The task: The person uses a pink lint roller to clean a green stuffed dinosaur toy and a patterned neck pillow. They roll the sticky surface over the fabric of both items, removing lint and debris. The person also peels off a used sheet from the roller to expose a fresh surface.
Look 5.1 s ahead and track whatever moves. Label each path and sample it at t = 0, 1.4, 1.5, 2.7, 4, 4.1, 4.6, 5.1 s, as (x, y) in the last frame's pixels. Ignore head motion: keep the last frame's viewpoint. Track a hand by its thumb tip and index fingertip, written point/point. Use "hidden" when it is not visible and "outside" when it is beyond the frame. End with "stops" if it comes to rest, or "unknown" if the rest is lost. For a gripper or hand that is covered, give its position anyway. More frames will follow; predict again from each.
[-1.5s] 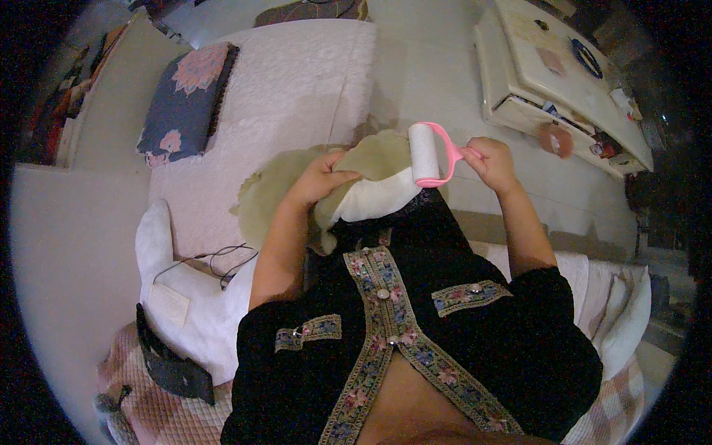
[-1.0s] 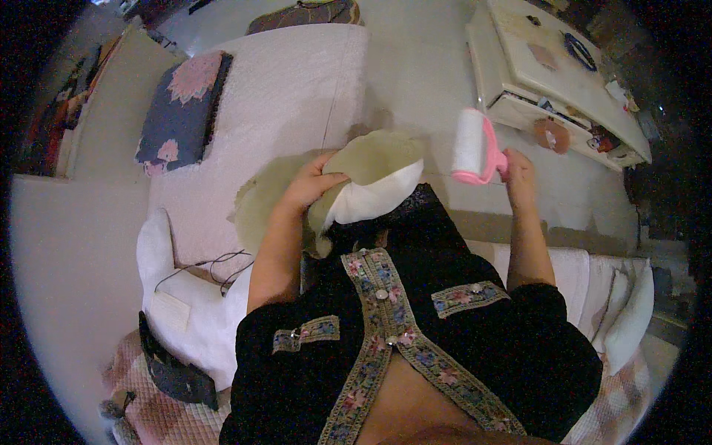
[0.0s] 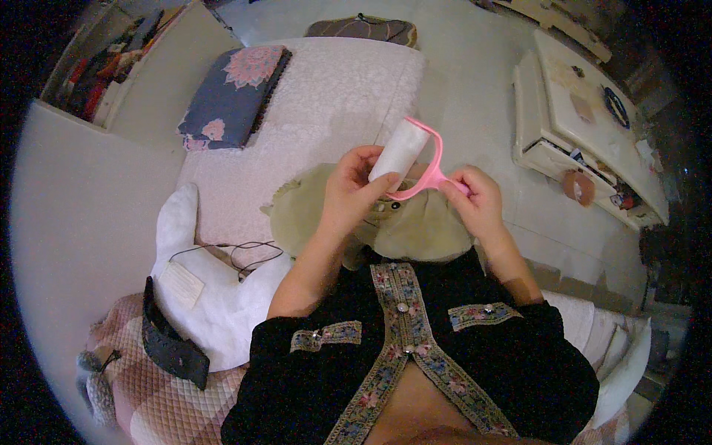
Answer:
pink lint roller: (407, 160) (436, 167) (436, 167) (437, 170) (444, 180) (443, 180) (439, 180) (438, 184)
white sticky lint sheet: hidden hidden hidden hidden (400, 184) (399, 184) (390, 176) (382, 169)
left hand: (394, 175)/(384, 150) (406, 195)/(402, 171) (406, 194)/(403, 171) (397, 192)/(394, 189) (387, 175)/(388, 175) (385, 174)/(386, 174) (364, 166)/(365, 166) (336, 158)/(337, 158)

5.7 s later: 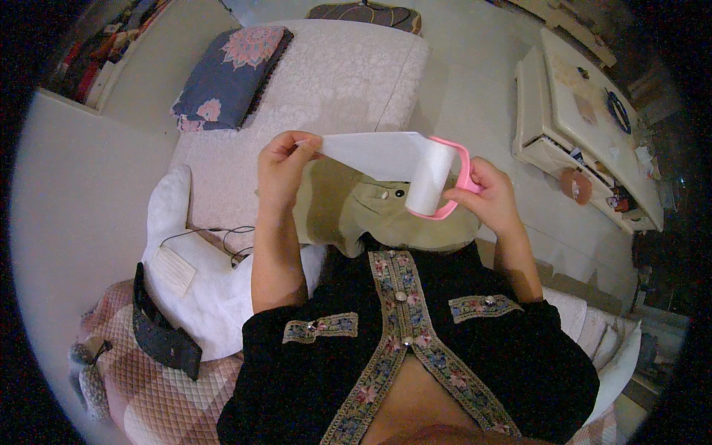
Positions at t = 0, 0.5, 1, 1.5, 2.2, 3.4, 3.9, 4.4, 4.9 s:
pink lint roller: (438, 179) (459, 171) (417, 122) (335, 116) (338, 122) stops
white sticky lint sheet: (376, 154) (310, 133) (247, 162) (243, 167) (295, 125) (379, 139) (382, 136) (399, 128) (387, 141)
left hand: (313, 140)/(315, 140) (254, 137)/(257, 135) (218, 151)/(220, 147) (222, 163)/(223, 159) (271, 117)/(275, 114) (354, 131)/(358, 130) (359, 133)/(362, 130) (326, 123)/(332, 120) (372, 137)/(371, 135)
right hand: (448, 197)/(460, 178) (463, 187)/(472, 168) (429, 150)/(430, 132) (347, 131)/(342, 123) (325, 130)/(322, 90) (382, 114)/(379, 112) (389, 111)/(386, 112) (410, 101)/(407, 101) (392, 118)/(390, 113)

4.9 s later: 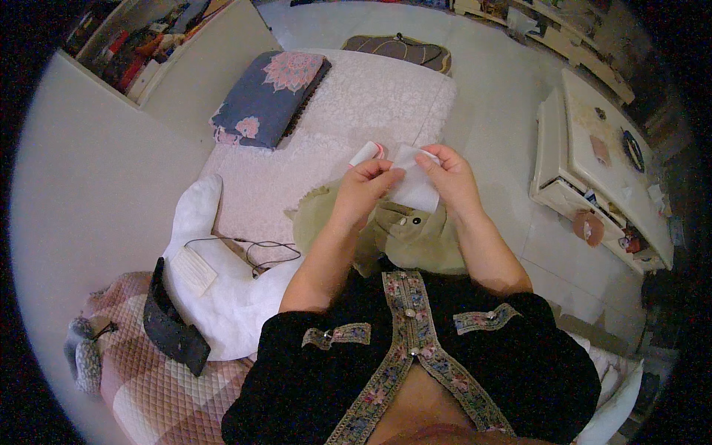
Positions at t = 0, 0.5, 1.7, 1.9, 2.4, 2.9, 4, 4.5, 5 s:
white sticky lint sheet: (413, 178) (403, 163) (408, 184) (409, 183) (411, 184) (411, 185) (413, 193) (427, 186) (443, 193)
left hand: (400, 173)/(399, 170) (381, 162)/(379, 162) (390, 178)/(397, 174) (388, 182)/(395, 179) (398, 181)/(402, 172) (395, 185)/(403, 176) (408, 197)/(407, 193) (421, 194)/(421, 196) (436, 202)/(440, 196)
right hand: (419, 157)/(417, 152) (423, 175)/(425, 168) (427, 173)/(427, 147) (422, 175)/(416, 164) (419, 179)/(418, 172) (418, 182)/(414, 179) (420, 195)/(420, 191) (422, 199)/(420, 191) (435, 200)/(439, 197)

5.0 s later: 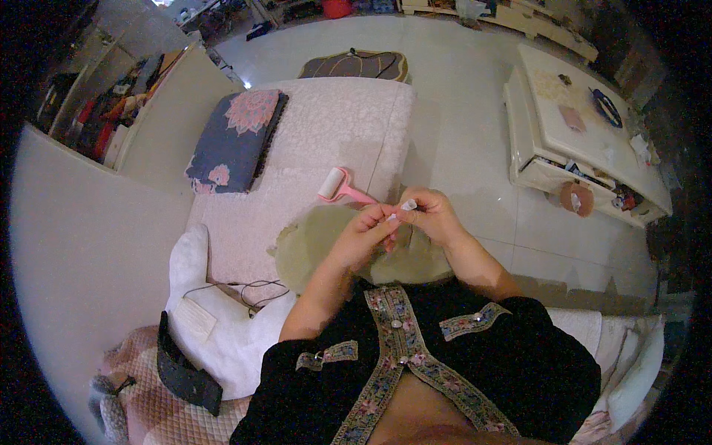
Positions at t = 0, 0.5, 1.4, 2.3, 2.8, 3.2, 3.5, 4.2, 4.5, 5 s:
green stuffed dinosaur: (362, 248) (362, 248) (368, 246) (368, 246) (377, 243) (379, 245) (384, 241) (380, 244) (363, 245) (345, 243)
white sticky lint sheet: (403, 209) (407, 206) (486, 174) hidden hidden (551, 249) hidden hidden hidden hidden
left hand: (397, 220)/(401, 213) (399, 221)/(399, 215) (412, 222)/(410, 213) (396, 215)/(400, 212) (400, 213)/(406, 209) (399, 214)/(404, 211) (403, 211)/(406, 208) (401, 216)/(398, 204) (328, 223)/(315, 212) (316, 223)/(304, 212)
right hand: (396, 218)/(401, 214) (401, 213)/(407, 211) (484, 169)/(477, 172) (586, 204)/(584, 202) (572, 227)/(567, 227) (561, 243)/(556, 239) (585, 206)/(578, 206) (477, 166)/(474, 165) (372, 184)/(374, 177) (352, 192)/(357, 182)

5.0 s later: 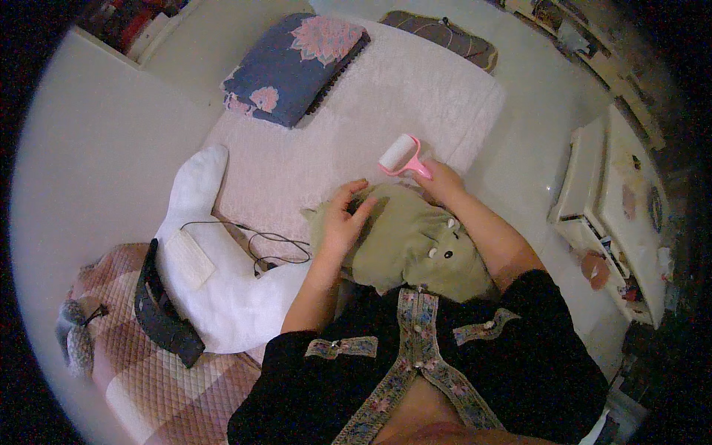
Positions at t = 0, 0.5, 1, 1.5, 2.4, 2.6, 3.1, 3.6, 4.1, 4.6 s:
pink lint roller: (403, 157) (424, 171) (464, 196) (507, 227) (328, 270) (339, 261) (348, 242) (301, 246) (323, 250) (333, 234)
green stuffed dinosaur: (400, 239) (403, 248) (403, 248) (403, 245) (246, 305) (279, 271) (216, 337) outside hidden hidden
left hand: (375, 204)/(365, 185) (405, 194)/(387, 155) (333, 185)/(306, 157) (348, 225)/(332, 199) (229, 290)/(201, 305) (281, 282)/(274, 272) (188, 305)/(180, 284) unknown
right hand: (416, 176)/(423, 165) (443, 214)/(452, 197) (467, 230)/(479, 218) (500, 260)/(509, 243) (357, 295)/(357, 276) (364, 293)/(366, 274) (370, 275)/(371, 261) (336, 274)/(335, 262) (353, 277)/(356, 267) (364, 262)/(366, 251)

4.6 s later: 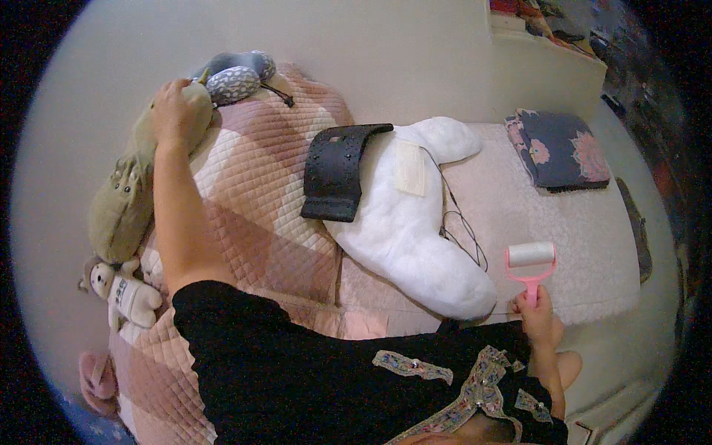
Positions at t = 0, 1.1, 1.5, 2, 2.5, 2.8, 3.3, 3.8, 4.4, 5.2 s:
pink lint roller: (531, 263) (561, 289) (588, 309) (640, 282) (593, 352) (594, 280) (567, 311) (573, 330) (610, 292) (571, 319)
green stuffed dinosaur: (139, 167) (214, 123) stops
gray and white patterned neck pillow: (237, 77) (270, 43) (506, 92) (572, 293) (571, 271) (584, 259) (576, 238) (570, 235) (570, 238) (555, 261)
left hand: (195, 98)/(183, 85) (253, 81)/(253, 67) (453, 114)/(458, 87) (544, 233)/(567, 234) (532, 210)/(557, 207) (549, 226)/(569, 224) (529, 193)/(551, 191) (522, 190)/(544, 189) (521, 195)/(546, 192) (558, 226)/(564, 220)
right hand: (518, 298)/(524, 294) (544, 317)/(552, 310) (572, 335)/(583, 329) (627, 330)/(642, 323) (588, 376)/(594, 375) (591, 326)/(606, 315) (563, 342)/(578, 330) (569, 358)/(581, 347) (606, 328)/(612, 322) (563, 355)/(578, 348)

